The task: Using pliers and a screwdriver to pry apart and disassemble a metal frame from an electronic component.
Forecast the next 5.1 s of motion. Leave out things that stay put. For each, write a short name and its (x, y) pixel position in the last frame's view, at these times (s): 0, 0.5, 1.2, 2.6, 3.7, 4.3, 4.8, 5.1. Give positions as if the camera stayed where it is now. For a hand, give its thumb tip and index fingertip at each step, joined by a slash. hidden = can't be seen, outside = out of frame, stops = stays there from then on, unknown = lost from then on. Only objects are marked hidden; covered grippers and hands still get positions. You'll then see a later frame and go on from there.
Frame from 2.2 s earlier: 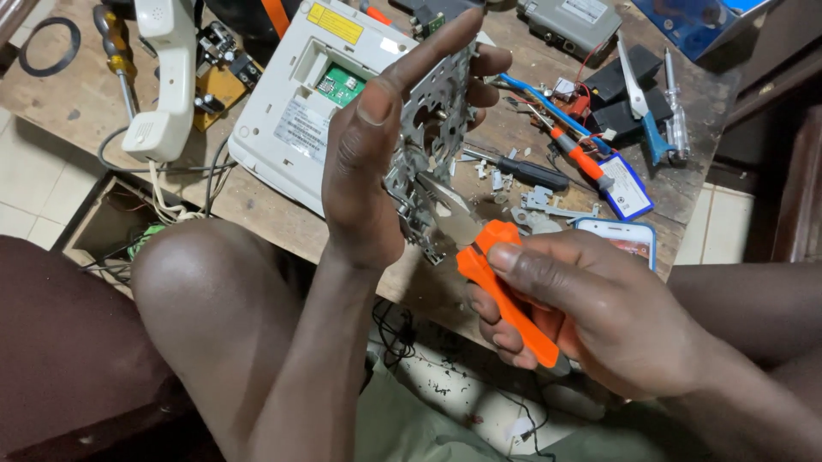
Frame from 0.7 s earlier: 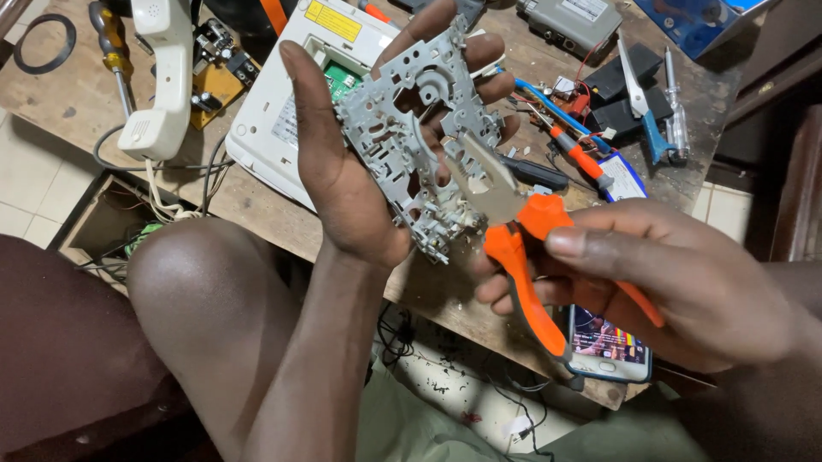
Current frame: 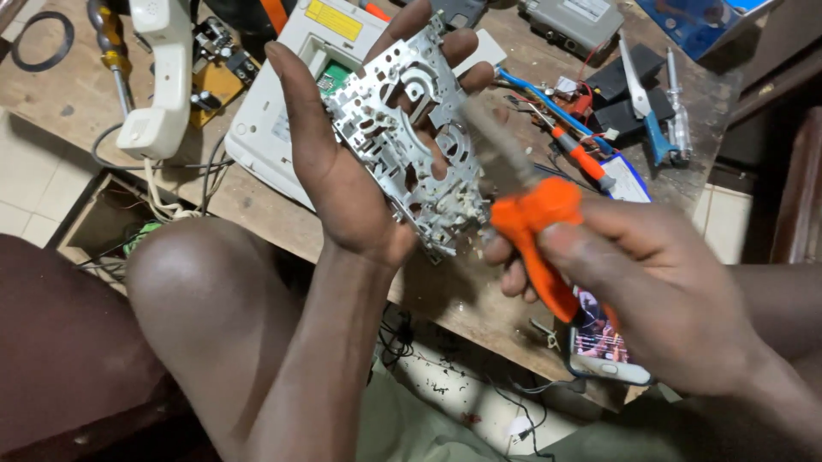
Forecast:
orange-handled pliers: (537, 216) (516, 238) (509, 259) (500, 244) (521, 257) (514, 260) (487, 264) (491, 261)
grey perforated metal frame: (411, 132) (421, 126) (436, 132) (441, 152) (428, 128) (446, 127) (436, 141) (441, 133)
left hand: (270, 73)/(424, 8) (292, 81)/outside (331, 124)/(490, 20) (465, 112)/(497, 57) (309, 80)/(459, 2) (415, 183)/(510, 26) (400, 188)/(518, 50) (370, 178)/(496, 41)
right hand: (564, 243)/(502, 236) (546, 251)/(558, 314) (555, 227)/(505, 294) (494, 268)/(515, 291) (556, 242)/(492, 297) (560, 238)/(499, 301) (504, 250)/(483, 305) (505, 269)/(494, 318)

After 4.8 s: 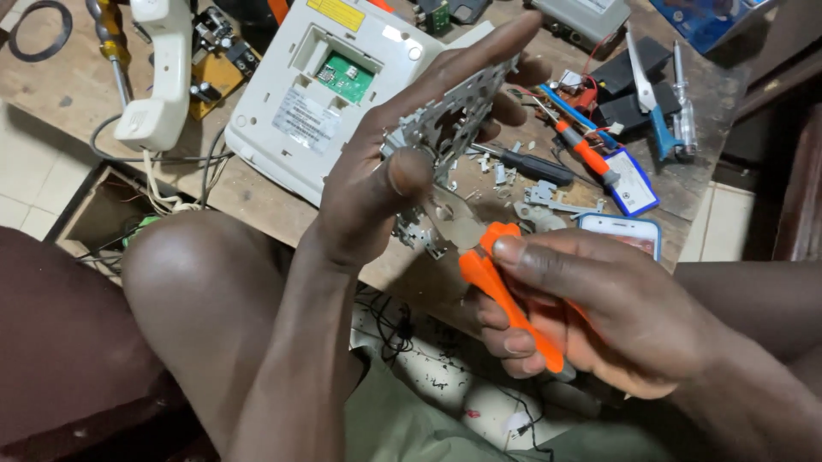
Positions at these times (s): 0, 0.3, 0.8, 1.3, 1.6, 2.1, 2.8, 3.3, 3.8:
orange-handled pliers: (492, 259) (496, 256) (504, 230) (511, 228) (518, 226) (516, 245) (512, 254) (497, 249) (577, 157)
grey perforated metal frame: (443, 132) (447, 124) (421, 100) (409, 107) (418, 114) (432, 118) (463, 130) (446, 114) (420, 116)
left hand: (407, 178)/(526, 40) (377, 168)/(503, 31) (311, 60)/outside (271, 55)/outside (283, 64)/outside (309, 71)/outside (454, 188)/(552, 48) (395, 105)/(479, 6) (251, 60)/outside
right hand: (509, 246)/(487, 301) (510, 264)/(498, 314) (506, 246)/(503, 293) (528, 238)/(479, 261) (545, 227)/(489, 252) (558, 227)/(490, 269) (542, 229)/(490, 291) (508, 244)/(505, 305) (558, 195)/(529, 197)

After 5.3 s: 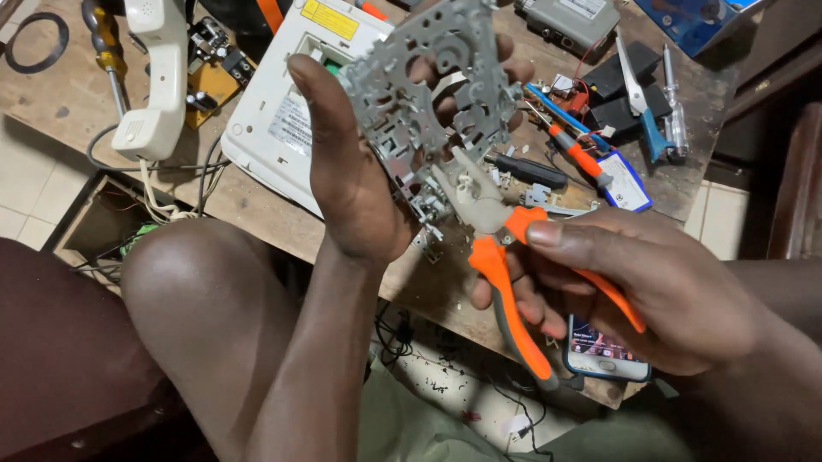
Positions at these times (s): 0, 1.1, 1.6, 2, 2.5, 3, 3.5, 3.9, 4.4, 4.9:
orange-handled pliers: (514, 246) (505, 251) (503, 240) (531, 217) (515, 229) (525, 225) (588, 160) (711, 94) (566, 167) (533, 203)
grey perforated metal frame: (434, 105) (467, 115) (454, 120) (416, 113) (453, 123) (434, 125) (471, 136) (508, 106) (435, 89) (450, 73)
left hand: (290, 83)/(448, 5) (440, 149)/(536, 43) (374, 84)/(483, 23) (277, 66)/outside (365, 90)/(498, 21) (352, 73)/(460, 19) (396, 112)/(417, 2) (449, 116)/(471, 67) (411, 86)/(453, 90) (451, 100)/(461, 69)
right hand: (547, 230)/(556, 303) (534, 221)/(485, 264) (504, 247)/(501, 306) (532, 236)/(506, 273) (533, 239)/(544, 308) (536, 248)/(529, 278) (532, 238)/(540, 193) (661, 163)/(658, 117) (584, 190)/(575, 234) (572, 200)/(531, 248)

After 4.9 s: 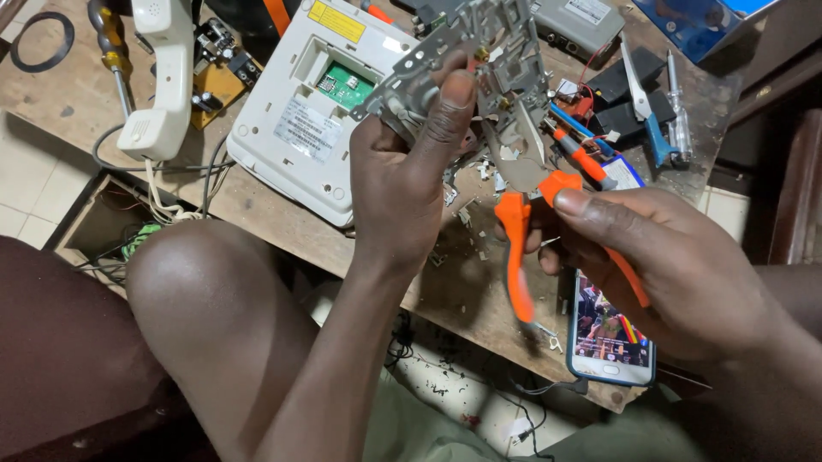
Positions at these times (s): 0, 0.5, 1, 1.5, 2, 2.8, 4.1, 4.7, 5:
orange-handled pliers: (539, 203) (559, 200) (552, 215) (547, 223) (554, 231) (538, 224) (535, 228) (530, 228) (535, 233)
grey perforated metal frame: (460, 71) (456, 79) (447, 94) (438, 88) (443, 99) (444, 89) (453, 93) (442, 98) (442, 105)
left hand: (461, 98)/(470, 67) (465, 103)/(476, 62) (464, 135)/(468, 92) (451, 112)/(459, 115) (453, 129)/(459, 131) (449, 123)/(455, 105) (423, 108)/(462, 95) (403, 102)/(435, 102) (414, 117)/(424, 129)
right hand: (579, 199)/(537, 248) (609, 187)/(569, 218) (588, 205)/(541, 243) (574, 210)/(535, 262) (584, 220)/(548, 278) (577, 213)/(512, 258) (566, 229)/(512, 267) (572, 220)/(504, 256) (580, 228)/(522, 265)

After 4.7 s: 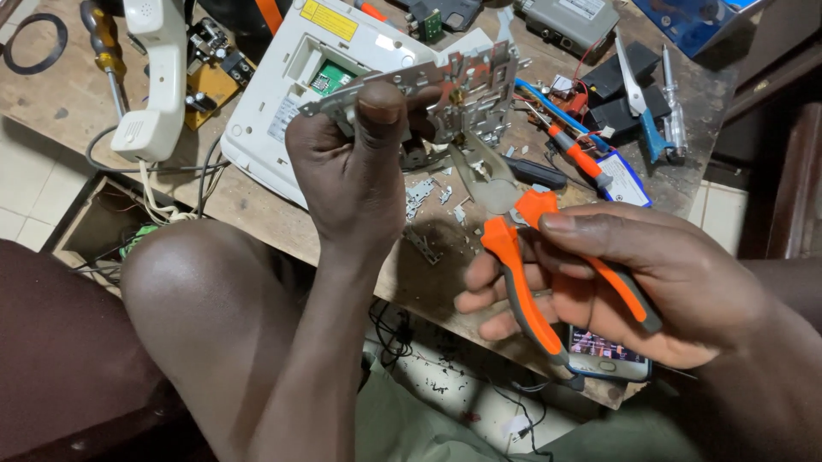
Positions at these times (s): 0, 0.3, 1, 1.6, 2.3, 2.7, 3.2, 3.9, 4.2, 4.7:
orange-handled pliers: (521, 227) (528, 232) (537, 233) (533, 230) (538, 224) (526, 239) (519, 239) (511, 250) stops
grey perforated metal frame: (430, 98) (429, 105) (432, 114) (433, 103) (441, 119) (432, 134) (449, 144) (427, 157) stops
left hand: (390, 102)/(424, 102) (400, 118)/(413, 129) (440, 117)/(435, 134) (437, 100)/(432, 113) (430, 126)/(434, 56) (421, 147)/outside (438, 152)/(502, 27) (452, 176)/(509, 83) (411, 115)/(457, 24) (427, 146)/(500, 46)
right hand: (563, 219)/(496, 256) (572, 227)/(514, 265) (568, 218)/(540, 271) (556, 209)/(521, 271) (583, 219)/(516, 241) (557, 237)/(567, 303) (546, 234)/(488, 292) (545, 230)/(485, 268) (546, 235)/(477, 272) (536, 242)/(479, 286)

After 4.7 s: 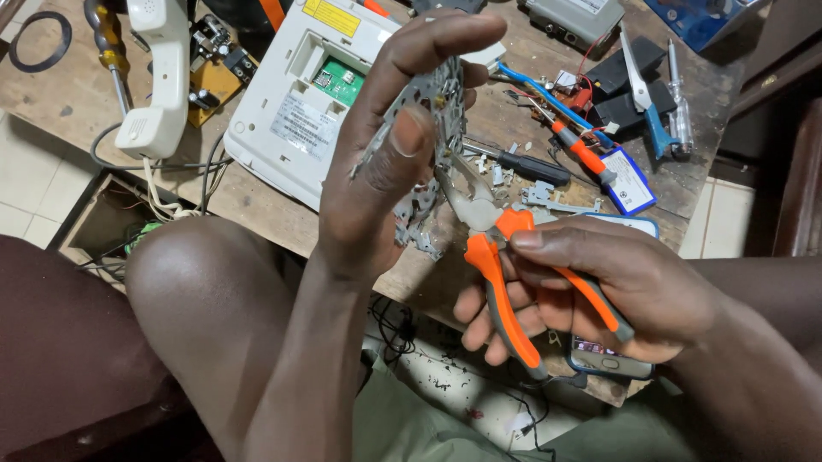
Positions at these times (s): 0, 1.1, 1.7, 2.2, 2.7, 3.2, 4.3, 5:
orange-handled pliers: (502, 243) (614, 140) (702, 136) (598, 229) (566, 276) (561, 273) (530, 219) (560, 197)
grey perforated metal frame: (421, 144) (496, 165) (516, 96) (420, 132) (460, 138) (480, 177) (476, 125) (475, 101)
left hand: (414, 136)/(490, 36) (382, 96)/(530, 13) (517, 165)/(489, 51) (410, 171)/(458, 13) (421, 185)/(517, 32) (449, 204)/(520, 82) (468, 149)/(499, 88) (428, 96)/(501, 62)
right hand: (530, 234)/(474, 279) (553, 196)/(586, 199) (592, 207)/(629, 178) (644, 244)/(551, 284) (634, 278)/(525, 319) (586, 275)/(568, 344) (518, 231)/(538, 293) (549, 209)/(545, 269)

